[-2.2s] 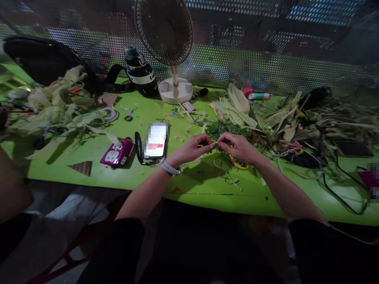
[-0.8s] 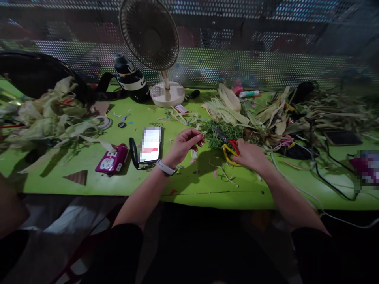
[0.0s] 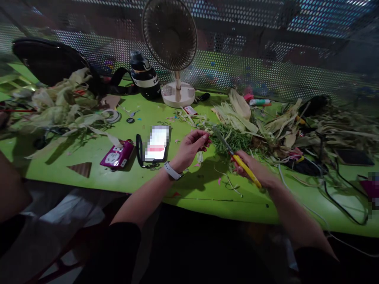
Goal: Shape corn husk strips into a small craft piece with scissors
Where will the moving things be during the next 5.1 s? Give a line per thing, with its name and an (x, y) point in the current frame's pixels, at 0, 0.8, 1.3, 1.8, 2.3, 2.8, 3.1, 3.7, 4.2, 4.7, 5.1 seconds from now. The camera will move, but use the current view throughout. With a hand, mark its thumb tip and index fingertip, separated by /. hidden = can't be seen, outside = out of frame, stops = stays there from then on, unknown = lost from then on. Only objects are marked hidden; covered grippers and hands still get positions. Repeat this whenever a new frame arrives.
scissors with red and yellow handles: (237, 159) (234, 161) (238, 148) (233, 152) (242, 152) stops
small corn husk craft piece: (203, 148) (205, 148) (204, 148) (203, 153) (207, 164) (208, 161) (207, 158) (207, 156) (207, 147) (208, 135) (216, 143)
left hand: (211, 136)/(208, 138) (213, 139)/(211, 140) (210, 136)/(208, 137) (213, 143)/(210, 145) (210, 167)/(207, 168) (208, 160)/(205, 160) (205, 158)/(203, 158) (204, 153)/(204, 152) (205, 143)/(202, 144) (212, 140)/(212, 138) (210, 143)/(213, 146)
right hand: (230, 169)/(236, 163) (225, 172)/(234, 166) (232, 153)/(241, 156) (227, 150)/(226, 143) (213, 167)/(206, 164) (211, 162)/(209, 163) (208, 160)/(208, 160) (210, 157)/(213, 150) (212, 151)/(215, 145) (218, 153)/(220, 149) (227, 142)/(229, 140)

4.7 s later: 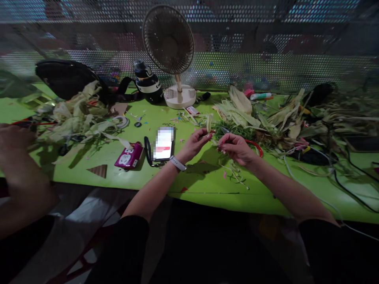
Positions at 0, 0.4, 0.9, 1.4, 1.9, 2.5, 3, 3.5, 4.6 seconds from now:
small corn husk craft piece: (210, 132) (218, 139) (213, 136) (213, 141) (213, 141) (214, 141) (216, 141) (219, 143) (214, 144)
left hand: (214, 136)/(214, 135) (213, 139)/(216, 143) (202, 134)/(213, 133) (213, 150)/(214, 140) (215, 143)/(216, 141) (215, 146)/(213, 139) (214, 144)/(210, 132) (217, 147)/(216, 140) (217, 146)/(214, 144)
right hand: (220, 147)/(222, 144) (228, 136)/(231, 134) (230, 146)/(232, 141) (236, 154)/(236, 150) (234, 152)/(234, 147) (237, 147)/(238, 142) (241, 141)/(242, 135) (229, 142)/(230, 137) (220, 148)/(222, 140)

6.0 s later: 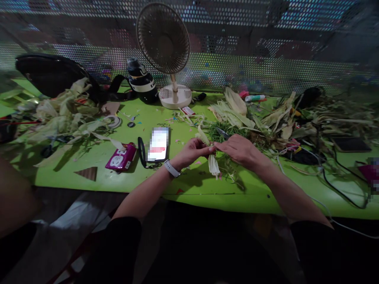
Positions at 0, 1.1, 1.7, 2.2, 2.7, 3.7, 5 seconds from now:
small corn husk craft piece: (211, 152) (211, 154) (216, 160) (220, 160) (214, 160) stops
left hand: (216, 150)/(214, 149) (216, 157)/(216, 153) (215, 151)/(217, 145) (218, 158)/(219, 158) (216, 153)/(216, 155) stops
right hand: (223, 149)/(213, 146) (217, 153)/(217, 155) (219, 155)/(220, 157) (221, 154)/(220, 156) (221, 152)/(219, 154) (218, 155)/(216, 155) (217, 158)/(217, 158)

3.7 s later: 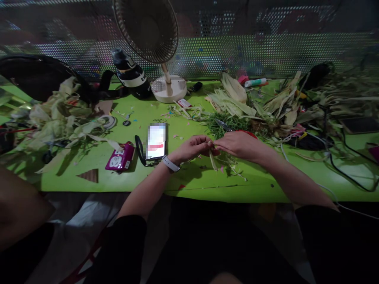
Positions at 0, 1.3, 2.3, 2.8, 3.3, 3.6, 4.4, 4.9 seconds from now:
scissors with red and yellow handles: (226, 127) (226, 127) (226, 127) (226, 127) (226, 127) (226, 127) (240, 138) (240, 151)
small corn husk craft piece: (212, 154) (214, 153) (202, 147) (189, 141) (203, 145) (206, 145) (178, 128) (173, 127)
left hand: (215, 145)/(212, 147) (216, 147)/(213, 150) (207, 141)/(204, 142) (187, 133)/(186, 134) (205, 142)/(203, 142) (207, 141)/(206, 141) (173, 119)/(173, 119) (170, 120)/(169, 120)
right hand: (218, 148)/(216, 147) (217, 151)/(217, 150) (220, 136)/(223, 138) (219, 135)/(214, 134) (213, 131)/(211, 133) (211, 134)/(207, 134) (240, 142)/(245, 140) (239, 136)/(229, 158)

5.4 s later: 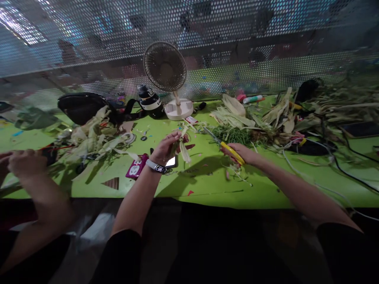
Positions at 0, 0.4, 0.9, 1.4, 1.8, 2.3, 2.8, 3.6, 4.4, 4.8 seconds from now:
small corn husk craft piece: (183, 144) (200, 147) (206, 146) (202, 144) (209, 150) (209, 156) (213, 154) (218, 150) (212, 143) (221, 150)
left hand: (182, 136)/(182, 138) (200, 140)/(200, 139) (205, 140)/(203, 141) (202, 139)/(202, 139) (209, 145)/(208, 146) (215, 147)/(213, 150) (215, 146)/(215, 148) (216, 151)/(216, 152) (212, 142)/(211, 144) (218, 152)/(218, 153)
right hand: (220, 148)/(226, 156) (224, 148)/(219, 138) (218, 141)/(219, 144) (221, 145)/(221, 148) (219, 145)/(219, 147) (214, 141)/(215, 143) (214, 136)/(217, 140) (213, 141)/(218, 144) (217, 148)/(212, 152) (214, 143)/(218, 145)

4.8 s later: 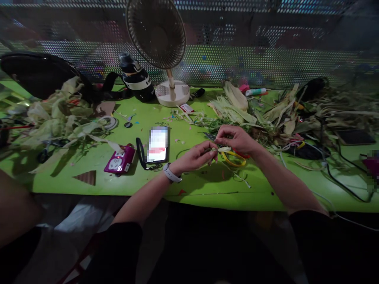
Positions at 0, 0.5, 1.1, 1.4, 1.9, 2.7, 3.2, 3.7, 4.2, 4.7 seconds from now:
small corn husk craft piece: (220, 150) (210, 138) (210, 144) (210, 145) (212, 147) (206, 138) (201, 139) (201, 138) (204, 141) (206, 141)
left hand: (217, 152)/(216, 152) (211, 139)/(207, 141) (216, 147)/(214, 147) (215, 145)/(213, 148) (214, 147)/(213, 148) (208, 136)/(206, 138) (205, 133)/(202, 136) (206, 133)/(203, 135) (208, 134)/(204, 136) (208, 138)/(208, 136)
right hand: (214, 141)/(217, 143) (214, 142)/(211, 144) (214, 140)/(210, 140) (213, 142)/(209, 142) (212, 137)/(214, 139) (213, 139)/(217, 145) (220, 138)/(214, 139) (217, 143)/(213, 146) (211, 141)/(211, 139) (214, 140)/(214, 141)

